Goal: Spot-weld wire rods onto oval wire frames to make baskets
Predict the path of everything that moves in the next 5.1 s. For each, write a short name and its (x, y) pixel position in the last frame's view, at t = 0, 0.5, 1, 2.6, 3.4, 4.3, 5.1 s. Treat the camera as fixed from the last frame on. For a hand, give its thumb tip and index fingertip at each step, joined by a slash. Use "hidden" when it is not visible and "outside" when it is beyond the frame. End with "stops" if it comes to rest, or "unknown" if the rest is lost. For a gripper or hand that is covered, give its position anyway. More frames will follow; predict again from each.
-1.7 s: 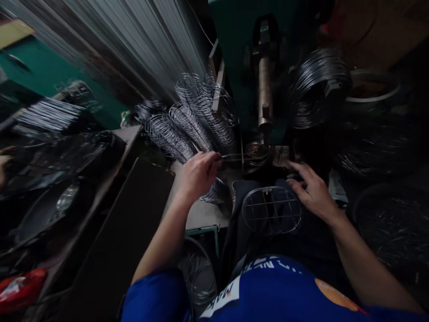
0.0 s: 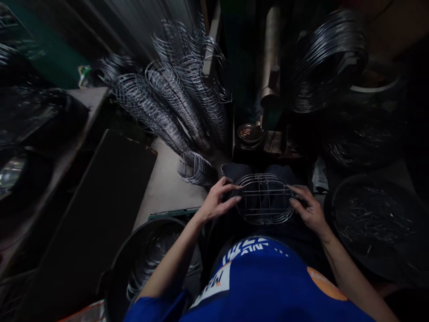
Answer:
oval wire grid jig: (264, 200) (279, 207) (286, 186) (274, 189) (264, 173) (259, 158) (254, 142)
oval wire basket frame: (264, 197) (275, 208) (280, 188) (272, 190) (263, 175) (259, 160) (255, 145)
handful of short wire rods: hidden hidden hidden hidden (365, 216) (272, 157) (268, 138)
left hand: (241, 197)/(244, 185) (265, 197)/(274, 165) (266, 187)/(269, 154) (256, 194)/(261, 175) (250, 179)/(251, 160) (249, 169)/(253, 153) (249, 152)/(251, 136)
right hand: (291, 198)/(286, 187) (322, 204)/(315, 195) (333, 198)/(333, 199) (332, 215)/(331, 214) (354, 204)/(360, 211) (272, 166)/(258, 161) (271, 147)/(258, 144)

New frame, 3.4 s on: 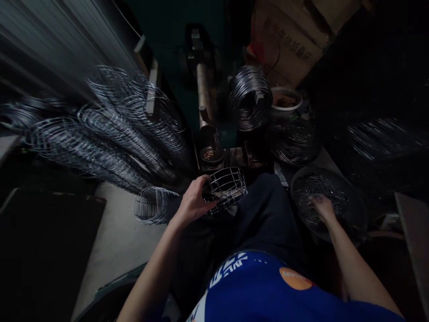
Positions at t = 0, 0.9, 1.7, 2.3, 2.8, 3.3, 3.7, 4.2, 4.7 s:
oval wire grid jig: (225, 190) (218, 177) (211, 165) (212, 159) (207, 155) (209, 167) (215, 170) (221, 165) (217, 160)
oval wire basket frame: (225, 191) (219, 179) (212, 167) (212, 161) (208, 156) (209, 169) (216, 172) (222, 167) (217, 162)
handful of short wire rods: (315, 200) (228, 173) (220, 158) (224, 154) (249, 163) (237, 174) (222, 167) (224, 164) (222, 159)
left hand: (215, 199)/(211, 181) (212, 190)/(212, 174) (208, 174)/(206, 159) (206, 165)/(203, 151) (200, 168)/(189, 153) (197, 180)/(186, 170) (213, 181)/(205, 167) (215, 176)/(207, 163) (213, 172)/(206, 160)
right hand: (305, 194)/(311, 198) (230, 181)/(217, 180) (225, 165)/(213, 165) (217, 155)/(223, 155) (250, 163)/(252, 164) (231, 174)/(238, 173) (219, 171)/(218, 172) (227, 170)/(214, 168) (226, 165)/(213, 164)

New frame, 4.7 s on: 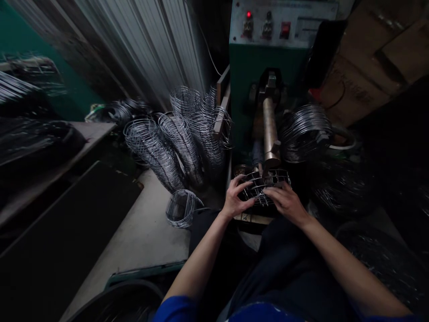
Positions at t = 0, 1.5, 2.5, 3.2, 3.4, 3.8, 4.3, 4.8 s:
oval wire grid jig: (263, 188) (263, 177) (260, 194) (260, 189) (260, 185) (260, 184) (260, 180) (256, 192)
oval wire basket frame: (263, 190) (263, 178) (260, 196) (260, 191) (260, 186) (259, 185) (260, 181) (256, 194)
handful of short wire rods: (270, 189) (288, 191) (269, 195) (270, 189) (271, 184) (271, 183) (286, 189) (275, 201)
left hand: (256, 198)/(252, 184) (253, 183)/(248, 171) (257, 203)/(256, 187) (260, 195)/(257, 181) (258, 189)/(256, 175) (256, 186)/(255, 173) (256, 184)/(251, 166) (245, 198)/(239, 178)
right hand: (272, 196)/(261, 192) (286, 192)/(290, 192) (268, 203)/(258, 196) (270, 195)/(261, 191) (268, 185)/(265, 186) (267, 184)/(270, 183) (287, 190)/(290, 188) (278, 200)/(272, 198)

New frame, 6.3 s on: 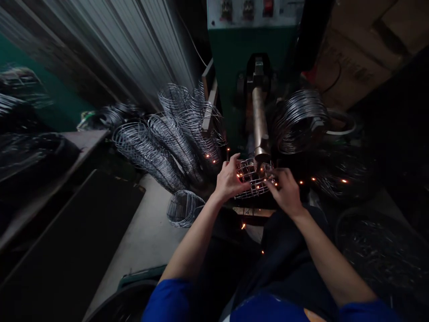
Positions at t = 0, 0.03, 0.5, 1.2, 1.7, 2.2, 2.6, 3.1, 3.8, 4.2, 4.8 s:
oval wire grid jig: (255, 178) (255, 178) (252, 172) (247, 174) (250, 183) (260, 191) (256, 194) (263, 189) (258, 178) (256, 173) (250, 176)
oval wire basket frame: (255, 180) (255, 179) (252, 173) (247, 175) (250, 185) (260, 193) (256, 196) (263, 191) (258, 180) (256, 175) (250, 178)
small bunch of short wire rods: hidden hidden hidden hidden (343, 245) (333, 205) (267, 196) (267, 188) (267, 178) (266, 175) (275, 190)
left hand: (248, 181)/(241, 154) (248, 181)/(241, 154) (246, 183)/(232, 151) (237, 189)/(224, 163) (238, 196)/(223, 166) (250, 203)/(240, 181) (252, 205)/(246, 189) (257, 199)/(252, 184) (255, 187)/(247, 175) (252, 178)/(244, 160) (244, 187)/(226, 166)
right hand: (269, 179)/(270, 173) (272, 180)/(273, 173) (341, 247)/(341, 248) (349, 261)/(349, 263) (339, 245)/(335, 244) (329, 205)/(328, 206) (262, 203)/(259, 202) (269, 196)/(258, 192) (263, 183)/(261, 182) (262, 178)/(266, 172) (283, 191)/(274, 185)

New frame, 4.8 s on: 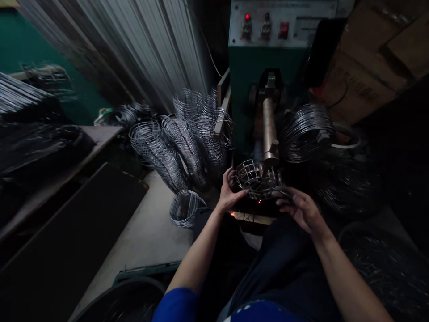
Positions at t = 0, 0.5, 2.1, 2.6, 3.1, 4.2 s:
oval wire grid jig: (255, 180) (259, 190) (262, 181) (258, 179) (260, 181) (256, 205)
oval wire basket frame: (255, 182) (258, 191) (262, 182) (258, 177) (259, 176) (179, 204)
small bunch of short wire rods: (280, 194) (267, 190) hidden hidden hidden hidden
left hand: (249, 190)/(232, 168) (254, 198)/(249, 165) unknown
right hand: (288, 195)/(279, 190) (262, 193)/(259, 193) (268, 179)/(272, 176) (274, 160)/(273, 165) (281, 166)/(280, 171) (274, 192)/(276, 192)

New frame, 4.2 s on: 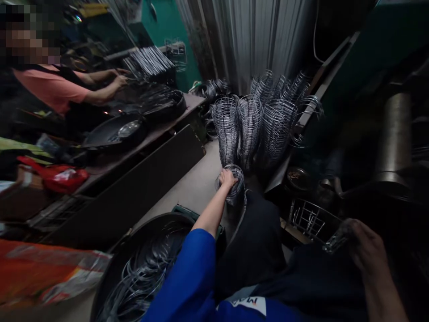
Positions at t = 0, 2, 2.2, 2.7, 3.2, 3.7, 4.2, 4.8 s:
oval wire grid jig: (315, 224) (305, 289) (305, 289) (322, 289) stops
oval wire basket frame: (231, 180) (240, 190) stops
oval wire rings: hidden hidden outside outside (332, 289) (315, 284) (314, 276) outside
left hand: (237, 180)/(229, 171) (222, 242)/(217, 220) (266, 296)/(274, 245) (276, 264)/(306, 239) (281, 250)/(284, 229) (280, 254)/(282, 237) (281, 247)/(282, 230) (317, 277)/(316, 249)
right hand: (349, 223)/(347, 223) outside outside outside outside/(405, 302) (363, 319)/(356, 294) (369, 316)/(359, 294) outside/(401, 299)

